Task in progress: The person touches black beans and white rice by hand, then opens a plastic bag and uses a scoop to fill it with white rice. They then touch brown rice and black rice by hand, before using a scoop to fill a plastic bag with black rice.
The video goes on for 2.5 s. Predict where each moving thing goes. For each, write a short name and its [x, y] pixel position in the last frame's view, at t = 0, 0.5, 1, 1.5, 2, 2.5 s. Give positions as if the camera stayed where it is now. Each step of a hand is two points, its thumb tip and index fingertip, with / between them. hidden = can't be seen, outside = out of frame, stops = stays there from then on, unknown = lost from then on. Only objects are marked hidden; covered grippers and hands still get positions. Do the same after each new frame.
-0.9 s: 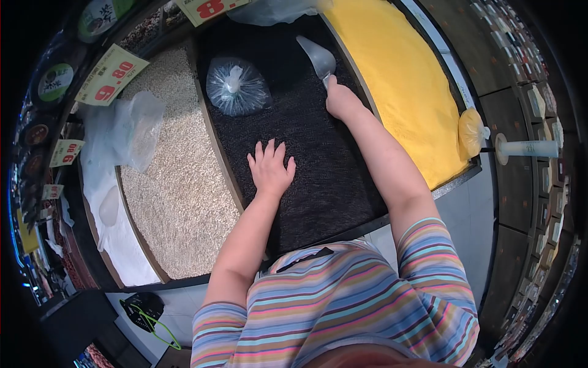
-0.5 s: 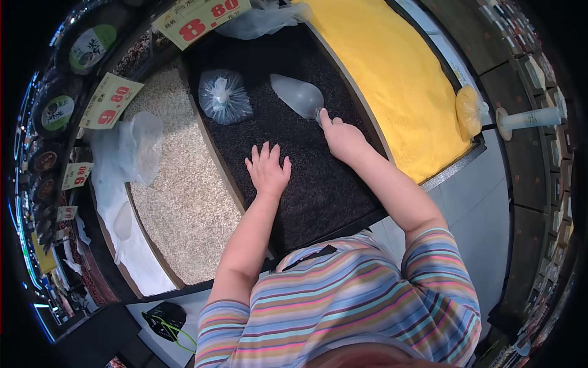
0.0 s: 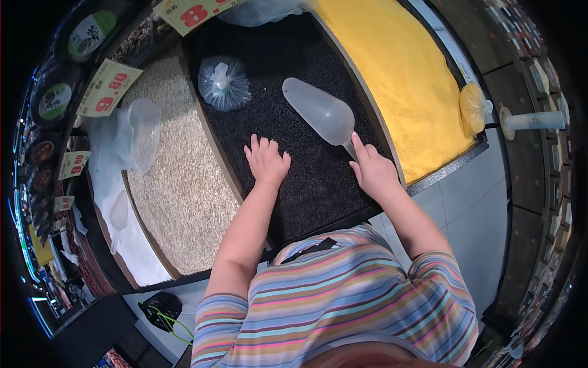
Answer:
translucent plastic scoop: [323, 114] [339, 87] [313, 80] [313, 128] [314, 150] [273, 155]
left hand: [284, 154]/[273, 150] [284, 155]/[275, 149] [284, 154]/[275, 148] [281, 157]/[273, 155] [283, 156]/[272, 152] [291, 172]/[287, 157]
right hand: [354, 164]/[355, 135] [350, 135]/[360, 112] [331, 119]/[335, 98] [345, 175]/[345, 146] [357, 192]/[356, 171] [321, 192]/[316, 168]

